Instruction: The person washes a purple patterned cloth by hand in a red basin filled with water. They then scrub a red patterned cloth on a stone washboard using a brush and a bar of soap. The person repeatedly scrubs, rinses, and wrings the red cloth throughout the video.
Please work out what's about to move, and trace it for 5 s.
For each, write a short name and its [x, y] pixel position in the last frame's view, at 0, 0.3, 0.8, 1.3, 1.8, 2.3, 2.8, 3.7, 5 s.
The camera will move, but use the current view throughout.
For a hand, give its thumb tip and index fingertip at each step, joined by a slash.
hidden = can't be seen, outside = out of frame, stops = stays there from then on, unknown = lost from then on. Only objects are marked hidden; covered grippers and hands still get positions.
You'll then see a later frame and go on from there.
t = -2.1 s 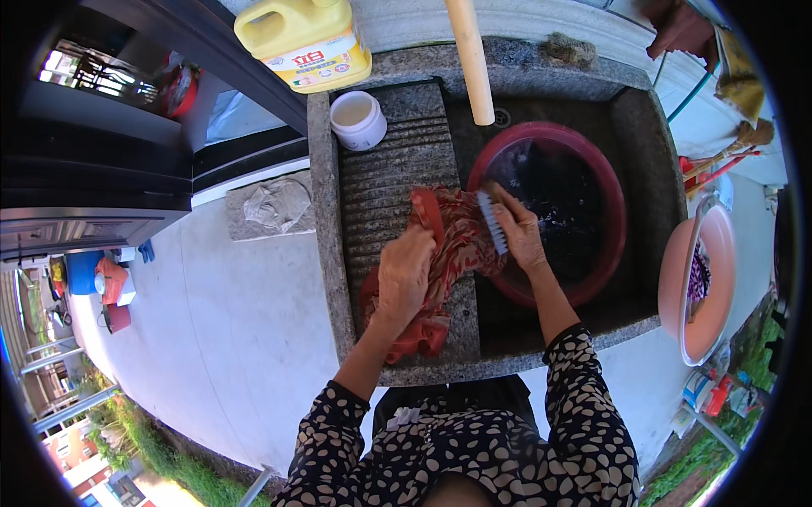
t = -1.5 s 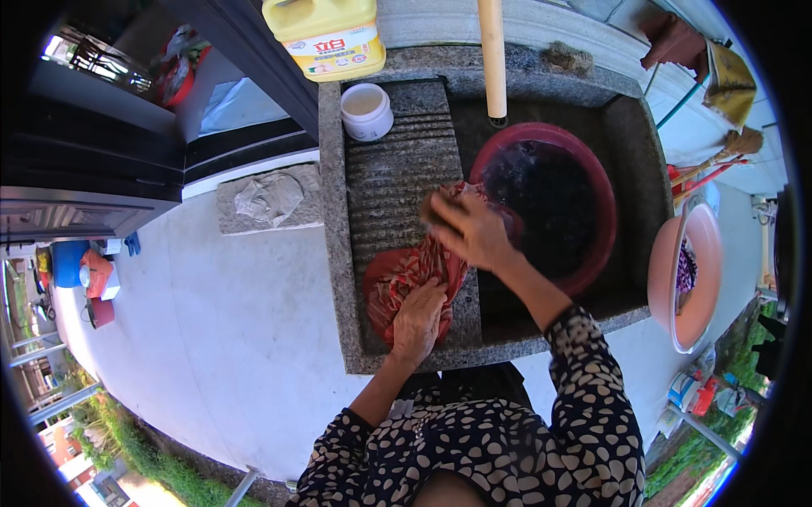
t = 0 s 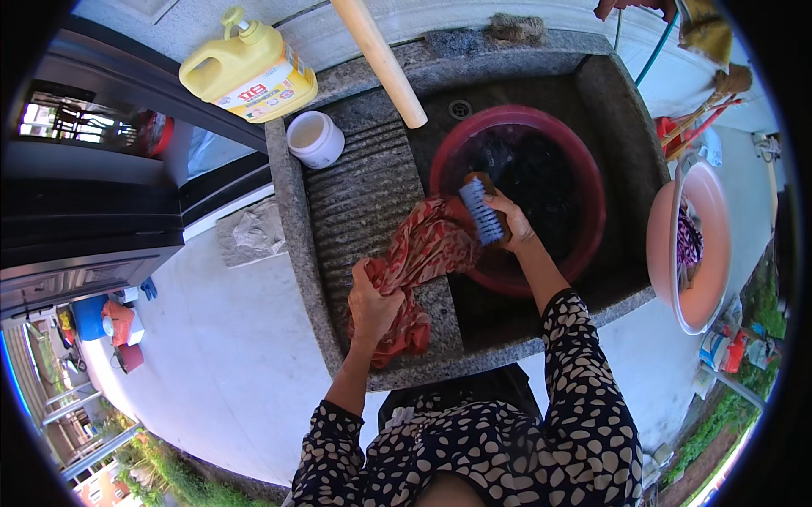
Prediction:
red patterned cloth: [412, 260] [406, 275] [381, 233] [392, 257] [395, 256] [388, 245] [376, 257] [380, 259] [389, 254]
wooden scrub brush: [483, 209] [461, 171] [400, 245] [375, 208] [396, 173] [502, 230] [421, 245] [383, 168] hidden
left hand: [396, 286]/[367, 259] [375, 321]/[347, 302] [415, 294]/[402, 273] [406, 336]/[400, 331] [392, 342]/[386, 333] [447, 246]/[448, 235] [402, 321]/[387, 310] [413, 332]/[404, 330] [397, 298]/[370, 291]
right hand: [486, 197]/[472, 182] [463, 158]/[450, 132] [404, 265]/[390, 232] [380, 223]/[371, 193] [393, 167]/[395, 145] [495, 214]/[496, 211] [417, 257]/[416, 225] [383, 176]/[388, 152] [336, 157]/[339, 148]

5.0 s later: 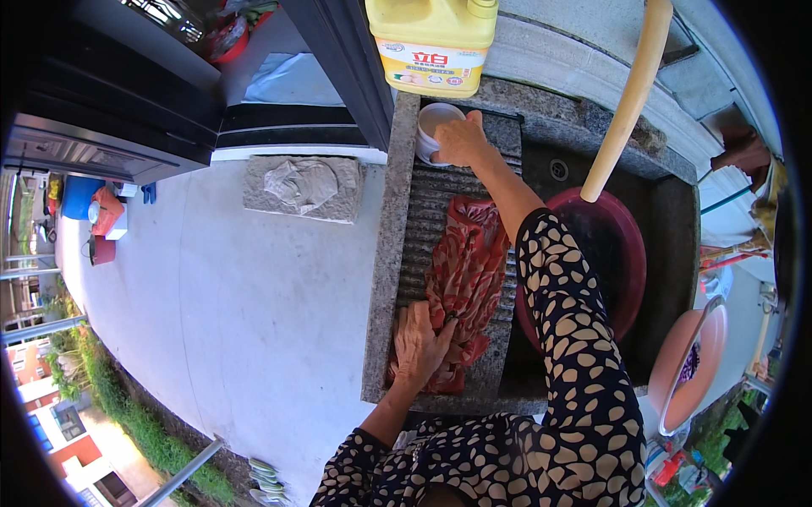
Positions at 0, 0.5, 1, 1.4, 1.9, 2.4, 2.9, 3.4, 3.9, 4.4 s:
red patterned cloth: [463, 279] [458, 286] [463, 303] [467, 277] [467, 278] [465, 300] [474, 305] [475, 320] [475, 318] [469, 338]
left hand: [452, 323]/[431, 308] [449, 318]/[429, 300] [446, 353]/[449, 344] [448, 352]/[450, 347] [454, 348]/[449, 346] [456, 348]/[438, 331] [461, 324]/[456, 284] [469, 327]/[450, 282] [471, 329]/[453, 280] [459, 334]/[465, 308]
right hand: [440, 158]/[446, 151] [478, 284]/[481, 280] [442, 289]/[441, 285] [432, 299]/[429, 296] [447, 304]/[443, 282] [462, 221]/[472, 211] [455, 220]/[470, 224] [443, 250]/[453, 252] [451, 235]/[464, 239] [458, 294]/[472, 299]

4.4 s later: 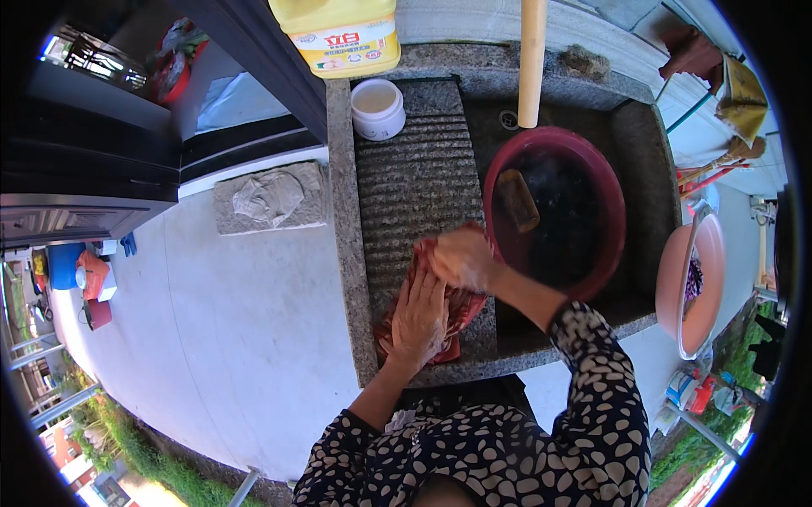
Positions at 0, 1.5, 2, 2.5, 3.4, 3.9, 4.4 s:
red patterned cloth: [453, 302] [436, 260] [441, 262] [439, 282] [446, 308] [437, 296] [434, 301]
left hand: [443, 301]/[441, 273] [456, 309]/[469, 289] [454, 314]/[457, 302] [445, 322]/[447, 313] [440, 322]/[443, 310] [441, 314]/[439, 297] [438, 308]/[439, 292]
right hand: [431, 261]/[447, 262] [409, 202]/[422, 194] [415, 173]/[425, 173] [401, 190]/[413, 184] [413, 277]/[430, 275] [435, 286]/[450, 284] [429, 273]/[440, 273]

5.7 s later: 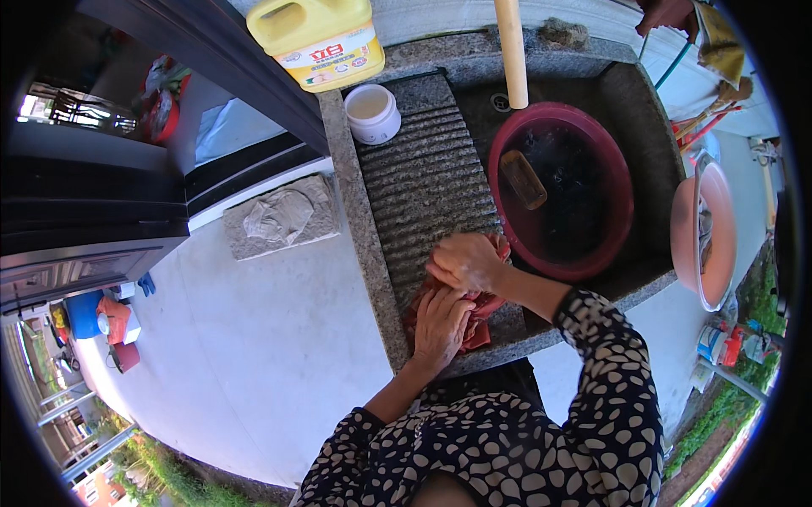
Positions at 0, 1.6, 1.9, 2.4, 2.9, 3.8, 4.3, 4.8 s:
red patterned cloth: [467, 299] [461, 266] [463, 262] [448, 295] [459, 260] [465, 306] [454, 309] [454, 301]
left hand: [469, 311]/[469, 304] [472, 226]/[430, 183] [482, 281]/[446, 238] [470, 294]/[449, 258] [483, 284]/[433, 240] [469, 283]/[428, 242] [462, 290]/[426, 249] [457, 278]/[420, 242]
right hand: [429, 269]/[448, 265] [508, 216]/[500, 233] [449, 208]/[458, 189] [429, 257]/[428, 241] [423, 186]/[416, 168] [424, 243]/[434, 239] [439, 270]/[443, 259] [435, 269]/[438, 255]

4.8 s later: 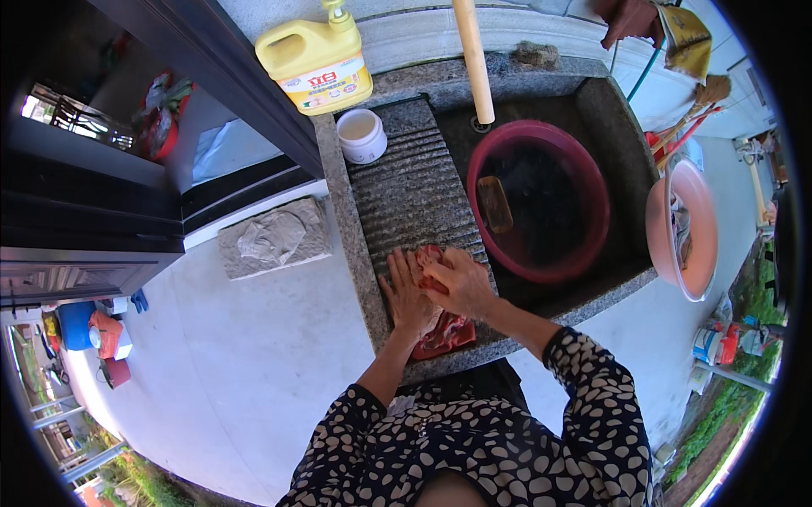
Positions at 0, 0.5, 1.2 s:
red patterned cloth: [444, 308] [449, 290] [449, 313]
right hand: [426, 276]/[429, 264] [415, 234]/[419, 224] [416, 268]/[426, 259]

